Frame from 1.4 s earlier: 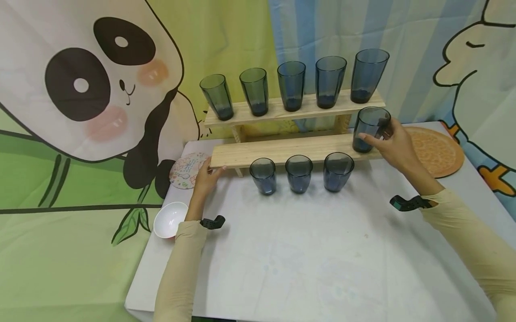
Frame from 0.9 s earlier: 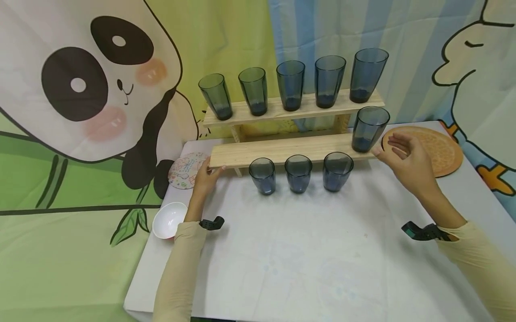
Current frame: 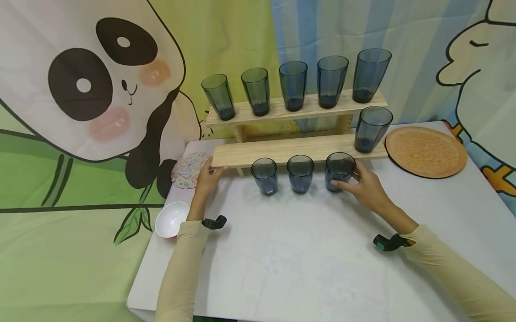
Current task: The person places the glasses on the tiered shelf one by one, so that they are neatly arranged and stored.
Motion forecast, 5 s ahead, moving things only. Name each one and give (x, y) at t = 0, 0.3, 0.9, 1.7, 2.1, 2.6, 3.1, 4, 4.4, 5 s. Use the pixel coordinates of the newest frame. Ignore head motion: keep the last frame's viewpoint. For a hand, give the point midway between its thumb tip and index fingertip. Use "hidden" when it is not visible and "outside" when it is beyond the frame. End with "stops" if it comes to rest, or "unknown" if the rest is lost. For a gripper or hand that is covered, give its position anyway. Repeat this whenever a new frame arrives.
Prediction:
blue-gray glass tumbler: (339, 172) (340, 171) (335, 158) (328, 132) stops
blue-gray glass tumbler: (301, 174) (301, 174) (301, 174) (301, 174) (301, 174) (301, 174) (301, 174) (301, 174) (301, 174) (299, 155)
right hand: (338, 171) (338, 171) (333, 157) (325, 130) (325, 129) (331, 126) (328, 144) (297, 170) (297, 170) (295, 151)

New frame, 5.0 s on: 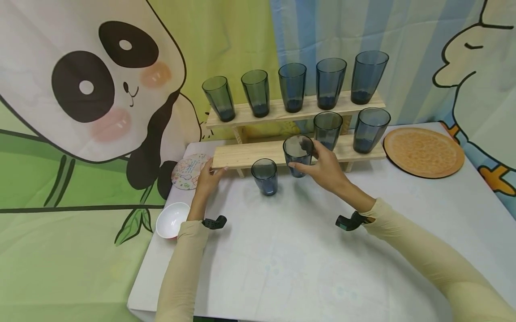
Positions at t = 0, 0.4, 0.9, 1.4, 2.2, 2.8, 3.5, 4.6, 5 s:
blue-gray glass tumbler: (298, 156) (291, 140) stops
blue-gray glass tumbler: (265, 177) (265, 177) (265, 177) (265, 177) (265, 177) (265, 177) (265, 177) (250, 154) (247, 141)
right hand: (294, 151) (287, 135) (287, 131) (289, 127) (283, 150) (270, 175) (262, 174) (247, 150) (243, 136)

